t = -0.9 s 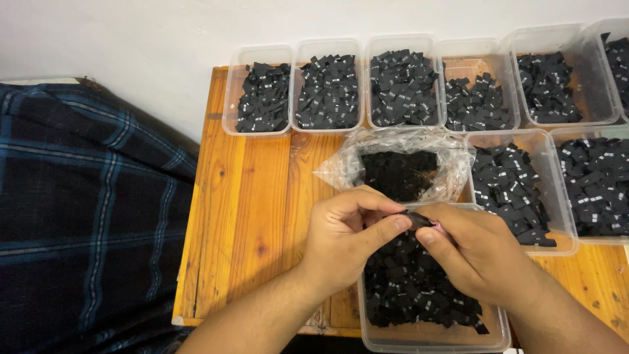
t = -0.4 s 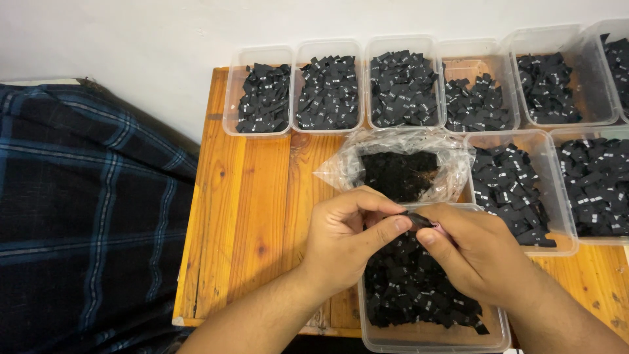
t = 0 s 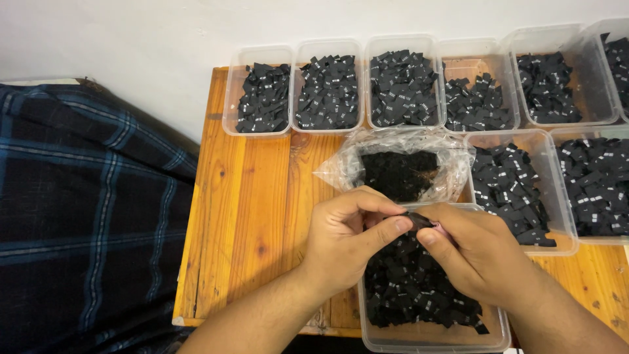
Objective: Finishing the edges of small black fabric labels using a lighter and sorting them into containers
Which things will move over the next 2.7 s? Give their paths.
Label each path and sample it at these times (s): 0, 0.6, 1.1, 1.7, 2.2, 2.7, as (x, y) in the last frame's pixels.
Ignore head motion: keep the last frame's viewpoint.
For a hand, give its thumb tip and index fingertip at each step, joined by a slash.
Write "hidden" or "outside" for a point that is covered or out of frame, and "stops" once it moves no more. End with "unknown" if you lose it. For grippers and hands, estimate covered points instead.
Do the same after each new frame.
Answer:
right hand: (426, 234)/(411, 222) (425, 233)/(411, 221) (425, 234)/(415, 227) (425, 234)/(419, 233) (426, 235)/(422, 234) (426, 234)/(416, 228)

